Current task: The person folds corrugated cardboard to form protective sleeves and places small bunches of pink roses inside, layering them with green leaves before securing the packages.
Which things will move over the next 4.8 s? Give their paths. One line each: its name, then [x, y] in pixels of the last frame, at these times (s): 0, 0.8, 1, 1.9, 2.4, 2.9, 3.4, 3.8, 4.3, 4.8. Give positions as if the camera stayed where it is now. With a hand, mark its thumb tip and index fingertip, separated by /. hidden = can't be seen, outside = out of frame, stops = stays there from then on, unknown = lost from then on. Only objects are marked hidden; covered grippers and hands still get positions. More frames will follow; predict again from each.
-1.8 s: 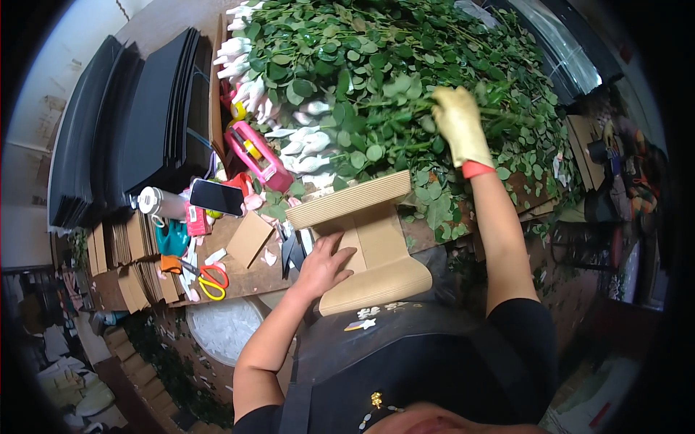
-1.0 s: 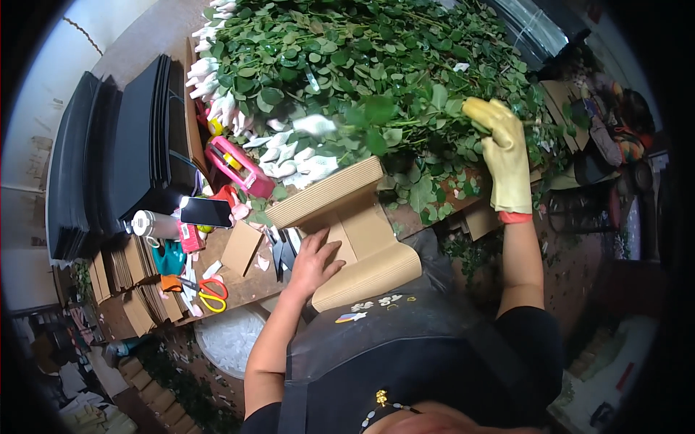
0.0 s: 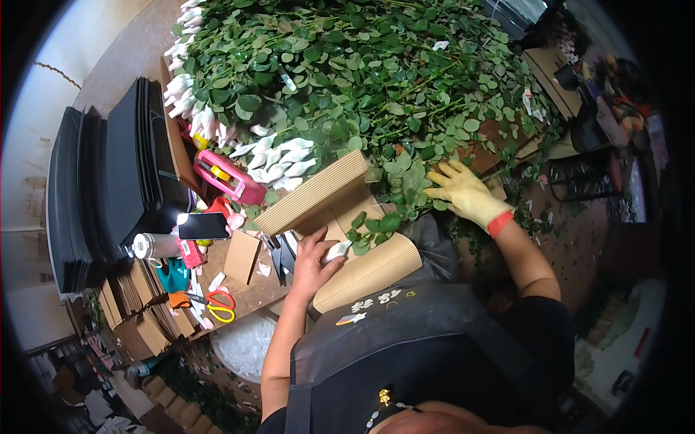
long-stemmed pink rose: hidden hidden hidden [363, 95] [374, 99] [363, 99] [395, 138] [398, 189] [383, 213] [383, 213]
pair of roses with netted buds: hidden [315, 18] [326, 37] stops
left hand: [341, 262]/[335, 242] [339, 271]/[338, 253] [341, 270]/[339, 256] [344, 266]/[340, 254] [344, 267]/[340, 256] [344, 264]/[339, 252] [353, 260]/[340, 232] [347, 258]/[312, 222] [333, 249]/[337, 231] [336, 252]/[336, 235]
right hand: [451, 197]/[433, 191] [365, 33]/[353, 18] [365, 75]/[358, 67] [397, 51]/[383, 43] [419, 88]/[411, 83] [407, 84]/[399, 79] [499, 105]/[481, 90] [448, 159]/[443, 155] [443, 169]/[422, 150] [424, 203]/[410, 172]

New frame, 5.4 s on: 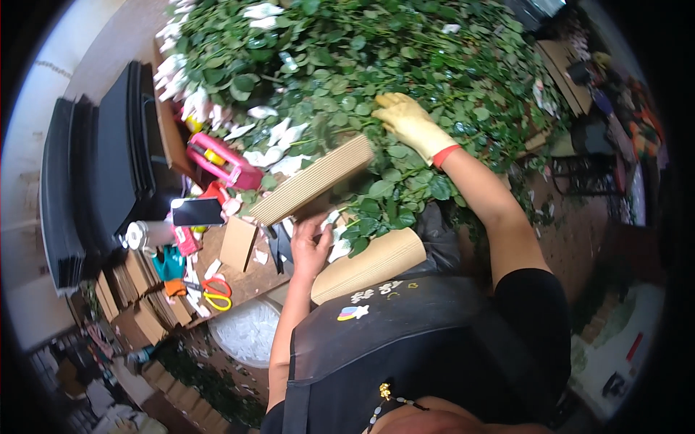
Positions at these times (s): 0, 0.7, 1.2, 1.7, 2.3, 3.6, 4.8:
long-stemmed pink rose: [353, 125] [394, 177] [390, 175] [390, 175] [390, 175] hidden hidden
long-stemmed pink rose: hidden hidden [339, 109] [354, 105] [345, 80] [346, 192] [360, 193]
left hand: [329, 230]/[324, 219] [332, 227]/[312, 212] [335, 227]/[317, 214] [332, 226]/[313, 210] [333, 227]/[315, 210] [320, 218]/[320, 225] [310, 214]/[318, 225]
right hand: [384, 120]/[377, 108] [438, 160]/[422, 157] [380, 73]/[371, 68] [381, 86]/[382, 77] [448, 80]/[437, 67] [347, 192]/[345, 177] [355, 196]/[353, 183]

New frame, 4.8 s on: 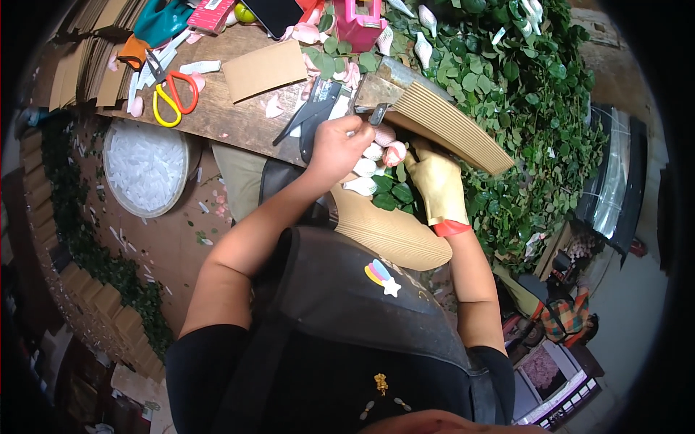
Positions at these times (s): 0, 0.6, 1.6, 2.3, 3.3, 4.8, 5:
long-stemmed pink rose: [386, 195] [386, 195] [386, 195] [384, 189] [372, 177] [379, 194] [379, 194]
long-stemmed pink rose: [410, 158] [405, 153] [409, 153] [408, 153] [408, 153] [398, 143] [399, 143]
white foam bud nets: [364, 146] [364, 156] [337, 149] [335, 172] hidden hidden hidden
left hand: [370, 127]/[362, 141] [369, 151]/[356, 149] [342, 144]/[334, 160] [350, 185]/[341, 183] [357, 183]/[349, 123] [362, 161]/[358, 142] [362, 161]/[356, 142]
right hand: [406, 156]/[414, 145] [400, 163]/[416, 150] [397, 174]/[417, 150] [383, 192]/[390, 188] [383, 187]/[386, 185] [389, 156]/[391, 152] [396, 156]/[399, 153]

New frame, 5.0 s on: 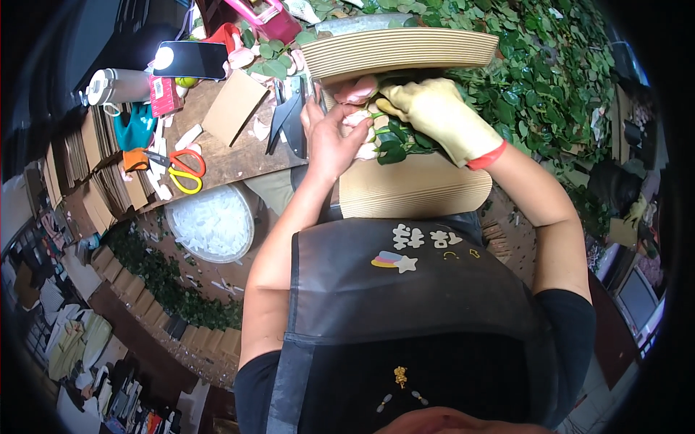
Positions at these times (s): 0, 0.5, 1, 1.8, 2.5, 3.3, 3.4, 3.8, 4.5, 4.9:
large corrugated cardboard sheet: hidden hidden hidden hidden hidden [420, 45] [402, 59] [398, 66] [392, 42] [377, 51]
left hand: [369, 126]/[353, 111] [367, 121]/[335, 86] [367, 111]/[348, 91] [366, 116]/[351, 99] outside [330, 125]/[328, 121] [328, 126]/[330, 124] [339, 130]/[336, 145] [388, 141]/[383, 98] [396, 141]/[384, 100]
right hand: [391, 104]/[394, 99] [384, 108]/[384, 103] [378, 96]/[386, 93] [378, 107]/[376, 95] [386, 124]/[367, 93] [475, 116]/[476, 111] [472, 128]/[483, 134] [467, 121]/[493, 132] [412, 151]/[398, 141] [361, 82]/[352, 52]

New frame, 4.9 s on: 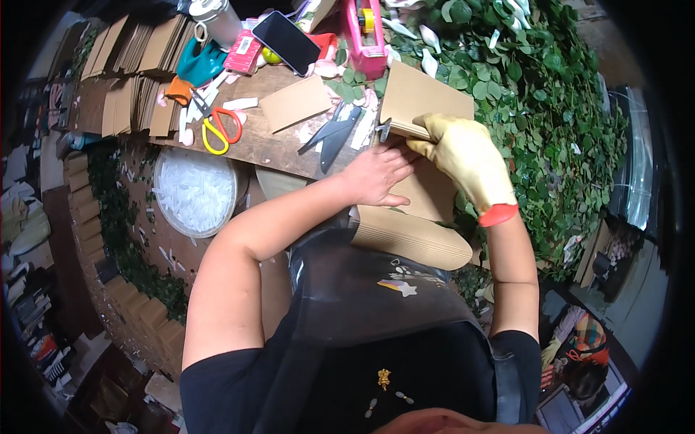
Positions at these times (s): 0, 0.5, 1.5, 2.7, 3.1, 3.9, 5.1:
large corrugated cardboard sheet: [429, 125] [447, 115] [444, 130] [437, 123] [439, 119] [441, 128] [441, 128]
small cardboard rectangle: [294, 103] [284, 109] [415, 185] [414, 190] [427, 189] [457, 183] [457, 183]
long-stemmed pink rose: hidden hidden hidden [567, 80] [567, 80] [554, 93] [440, 215]
left hand: [405, 201]/[411, 164] [414, 195]/[428, 159] [400, 198]/[412, 172] [383, 202]/[402, 155] [383, 202]/[403, 156] [384, 190]/[404, 162] [371, 205]/[381, 187]
right hand: [412, 144]/[417, 118] [295, 110]/[292, 99] [411, 191]/[413, 188] [467, 176]/[457, 159] [487, 112]/[492, 93] [570, 128]/[575, 117] [529, 133]/[528, 127]

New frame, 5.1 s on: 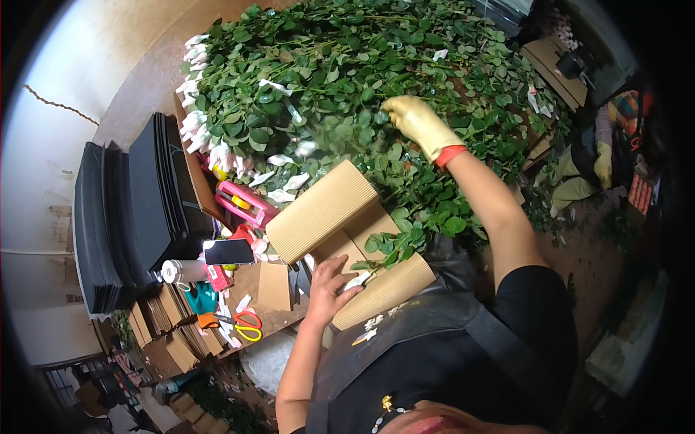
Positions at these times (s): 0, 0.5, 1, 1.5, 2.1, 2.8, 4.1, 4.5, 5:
long-stemmed pink rose: [364, 125] [404, 231] [398, 239] stops
long-stemmed pink rose: hidden hidden [341, 101] [413, 214] [393, 228] stops
bunch of leafy roses with netted buds: hidden hidden hidden [318, 48] [293, 63] [316, 91] [348, 129] [350, 113] [349, 136]
left hand: [361, 291]/[354, 275] [362, 291]/[351, 267] [354, 284]/[352, 265] [357, 279]/[335, 252] [360, 281]/[350, 261] [360, 280]/[347, 261] [347, 271]/[345, 258] stops
right hand: [388, 117]/[384, 114] [436, 221]/[425, 216] [377, 99]/[370, 92] [442, 199]/[433, 202] [296, 76]/[280, 58] [344, 86]/[323, 68] [373, 104]/[363, 105] [358, 94]/[358, 98] [374, 112]/[370, 111]

